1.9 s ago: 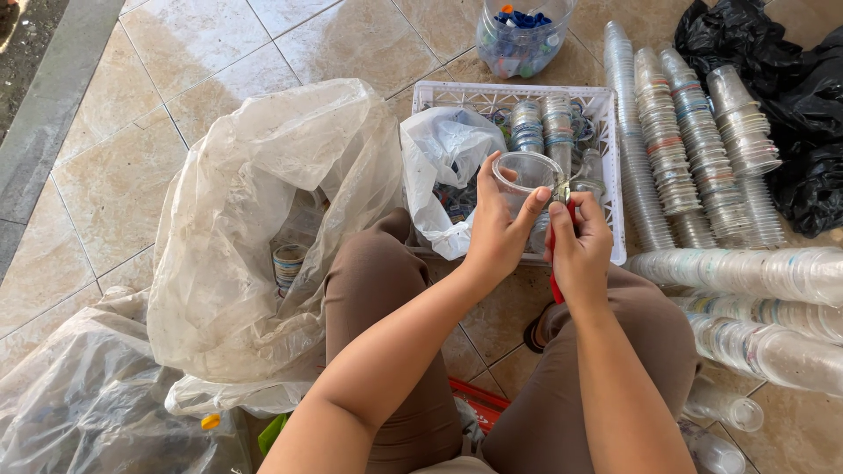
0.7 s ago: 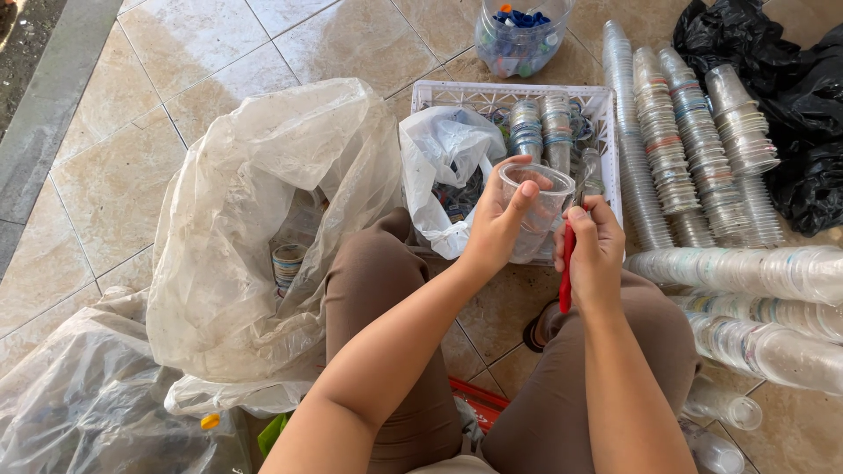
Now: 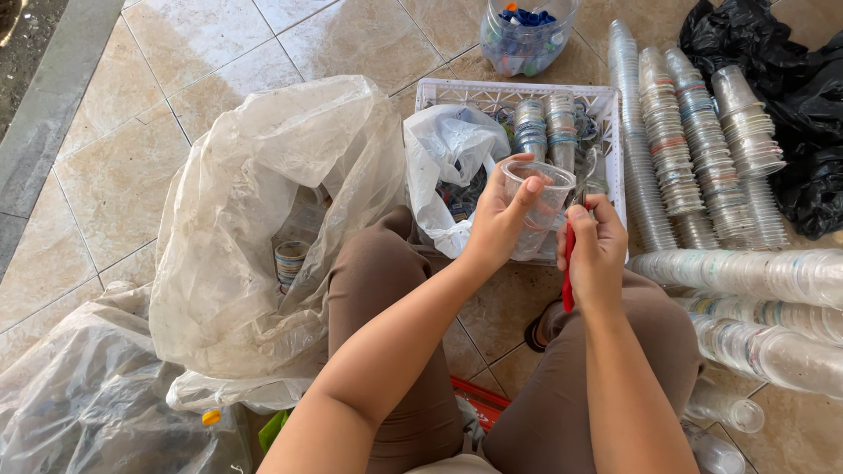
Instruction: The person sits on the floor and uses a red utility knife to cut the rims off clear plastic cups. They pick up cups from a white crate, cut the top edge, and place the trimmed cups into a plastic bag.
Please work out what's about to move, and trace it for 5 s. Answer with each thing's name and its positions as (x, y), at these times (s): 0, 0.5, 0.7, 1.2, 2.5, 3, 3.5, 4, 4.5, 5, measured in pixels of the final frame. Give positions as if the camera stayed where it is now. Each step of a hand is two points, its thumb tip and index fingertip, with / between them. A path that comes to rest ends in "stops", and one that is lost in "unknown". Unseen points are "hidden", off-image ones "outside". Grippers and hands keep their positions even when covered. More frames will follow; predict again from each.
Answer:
clear plastic cup: (535, 201) (536, 200) (536, 200) (530, 197) (532, 196) (537, 200) (481, 189) (413, 184) (518, 183) (555, 200)
red utility knife: (572, 248) (573, 245) (572, 244) (560, 244) (578, 250) (585, 245) (540, 238) (509, 215) (555, 224) (595, 236)
left hand: (536, 180)/(531, 155) (545, 183)/(533, 157) (544, 182)/(533, 158) (537, 174)/(523, 153) (540, 183)/(525, 151) (555, 194)/(526, 156) (505, 177)/(466, 148) (410, 151)/(404, 140) (537, 221)/(501, 145) (571, 243)/(543, 168)
right hand: (577, 204)/(568, 217) (580, 202)/(569, 215) (578, 202)/(567, 215) (567, 204)/(555, 218) (610, 203)/(590, 196) (573, 202)/(578, 196) (518, 203)/(519, 202) (493, 181)/(505, 164) (569, 186)/(548, 166) (603, 207)/(594, 178)

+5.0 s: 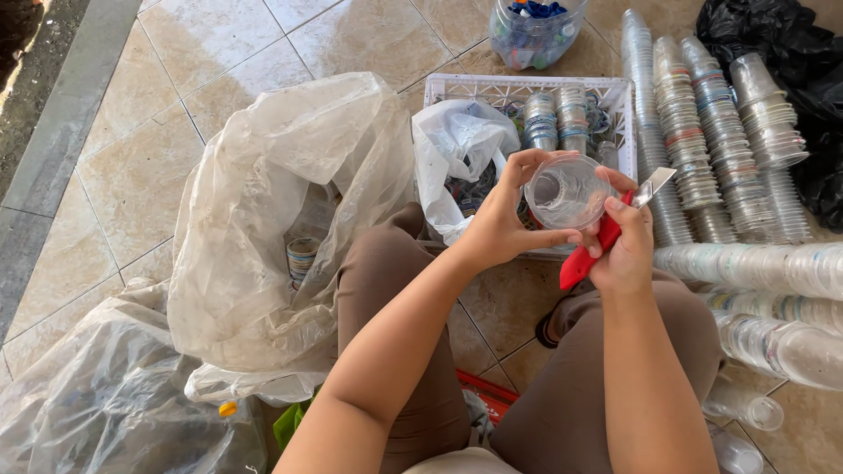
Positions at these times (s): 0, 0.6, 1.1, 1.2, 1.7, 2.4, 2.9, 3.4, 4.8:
clear plastic cup: (565, 194) (567, 193) (557, 185) (556, 184) (568, 188) (572, 195) (533, 176) (536, 175) (540, 193)
red utility knife: (609, 230) (619, 232) (618, 233) (618, 233) (620, 232) (621, 230) (582, 220) (560, 224) (568, 239)
left hand: (581, 238)/(551, 161) (582, 237)/(554, 163) (577, 231)/(544, 157) (575, 229)/(542, 156) (560, 236)/(567, 149) (575, 236)/(572, 153) (548, 181)/(521, 136) (532, 165)/(527, 132) (538, 166)/(542, 162)
right hand: (616, 200)/(607, 170) (612, 212)/(609, 172) (606, 220)/(597, 167) (605, 219)/(596, 166) (609, 206)/(602, 165) (615, 206)/(604, 167) (600, 189)/(582, 188) (576, 193)/(563, 198) (581, 199)/(565, 210)

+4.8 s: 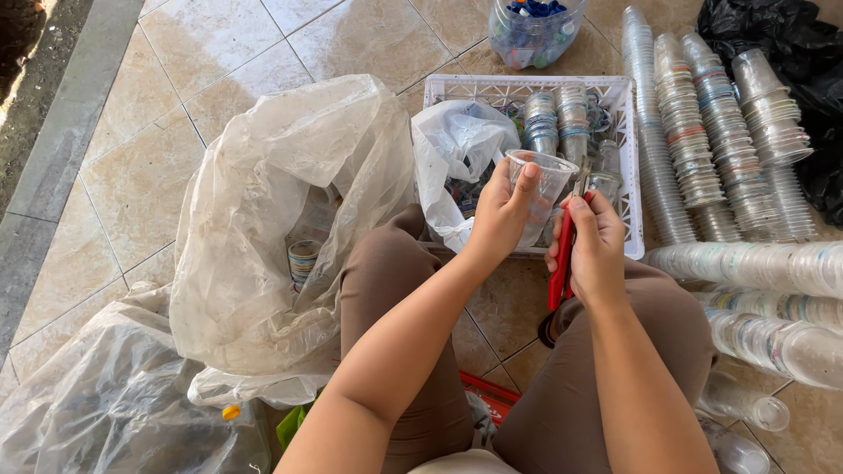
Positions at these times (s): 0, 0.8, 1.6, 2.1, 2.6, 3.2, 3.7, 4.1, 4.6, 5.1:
red utility knife: (566, 237) (566, 238) (563, 240) (559, 248) (560, 243) (559, 243) (548, 245) (555, 241) (553, 243) (560, 242)
right hand: (579, 197)/(563, 207) (578, 196)/(563, 209) (575, 196)/(560, 209) (571, 201)/(556, 214) (573, 201)/(559, 213) (572, 201)/(557, 215) (559, 203)/(546, 217) (569, 201)/(555, 214) (564, 203)/(551, 216) (571, 202)/(558, 215)

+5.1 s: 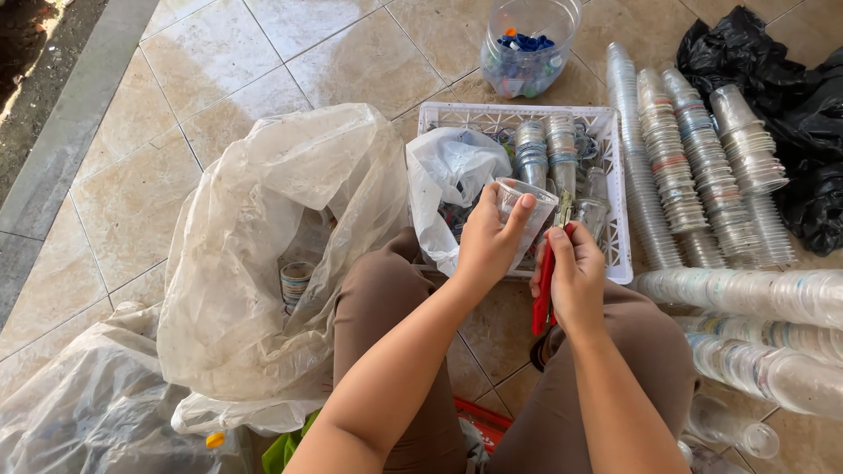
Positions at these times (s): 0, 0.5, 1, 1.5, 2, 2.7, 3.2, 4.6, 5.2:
red utility knife: (548, 266) (544, 267) (553, 266) (557, 264) (553, 264) (552, 265) (554, 264) (546, 283) (543, 285)
left hand: (533, 195)/(516, 188) (528, 193)/(509, 188) (539, 197)/(518, 192) (541, 199)/(519, 197) (538, 194)/(514, 194) (537, 197)/(513, 194) (524, 193)/(512, 191) (521, 213)/(502, 195) (521, 213)/(499, 196)
right hand: (558, 228)/(546, 240) (553, 228)/(541, 241) (564, 226)/(551, 240) (567, 226)/(556, 238) (563, 224)/(552, 237) (561, 225)/(550, 237) (566, 224)/(554, 236) (552, 246)/(542, 255) (549, 247)/(538, 257)

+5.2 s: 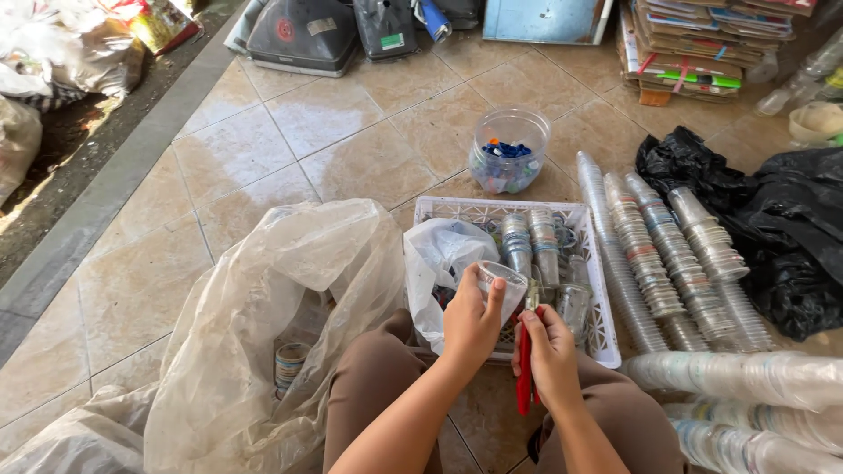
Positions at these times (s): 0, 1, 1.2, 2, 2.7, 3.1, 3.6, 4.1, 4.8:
clear plastic cup: (499, 292) (488, 311) (487, 311) (496, 309) (503, 304) (507, 298) (503, 297) (499, 294) (483, 281)
red utility knife: (527, 350) (532, 352) (534, 350) (533, 356) (546, 348) (553, 345) (554, 344) (551, 343) (536, 331)
left hand: (503, 282)/(484, 266) (508, 304)/(476, 275) (507, 302)/(483, 273) (512, 283)/(495, 277) (511, 296)/(496, 269) (525, 336)/(498, 266) (529, 336)/(497, 268) (526, 330)/(489, 267) (506, 320)/(472, 248)
right hand: (530, 314)/(521, 324) (532, 316)/(523, 326) (531, 316)/(523, 328) (535, 311)/(525, 323) (552, 303)/(546, 303) (548, 307)/(548, 301) (545, 304)/(544, 301) (542, 311)/(539, 310) (531, 289)/(522, 282)

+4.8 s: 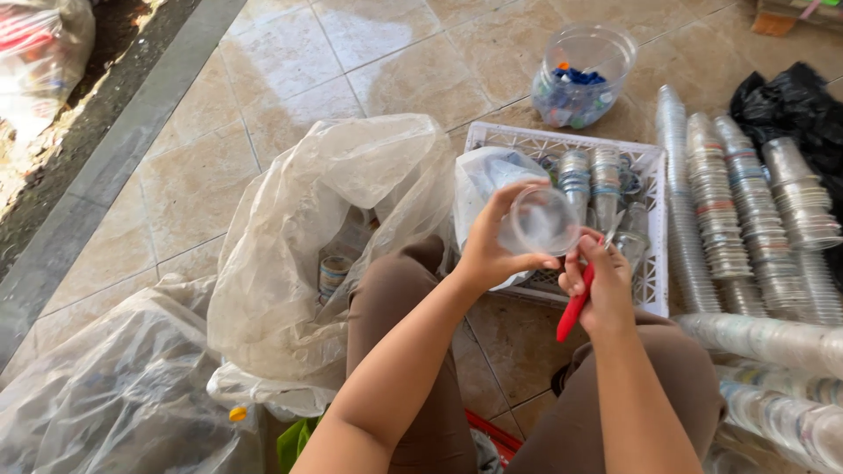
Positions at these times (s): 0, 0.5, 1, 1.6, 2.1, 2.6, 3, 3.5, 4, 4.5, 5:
clear plastic cup: (540, 222) (587, 214) (604, 209) (567, 264) (561, 224) (555, 218) (552, 220) (557, 224) (559, 234) stops
red utility knife: (586, 283) (605, 273) (623, 265) (611, 284) (612, 259) (601, 253) (602, 256) (606, 254) (623, 262) (613, 262) (607, 264)
left hand: (562, 266)/(532, 187) (572, 250)/(556, 205) (572, 228)/(559, 223) (570, 282)/(589, 241) (582, 269)/(567, 198) (590, 254)/(561, 177) (588, 255)/(558, 180) (587, 260)/(561, 185) (588, 264)/(563, 196) (585, 271)/(570, 199) (582, 269)/(568, 194)
right hand: (587, 239)/(578, 231) (608, 237)/(620, 217) (619, 233)/(638, 216) (589, 252)/(586, 236) (624, 231)/(609, 230) (604, 264)/(610, 235) (597, 269)/(609, 247) (598, 266)/(611, 246) (620, 274)/(631, 251) (611, 273)/(618, 254) (605, 277)/(610, 257)

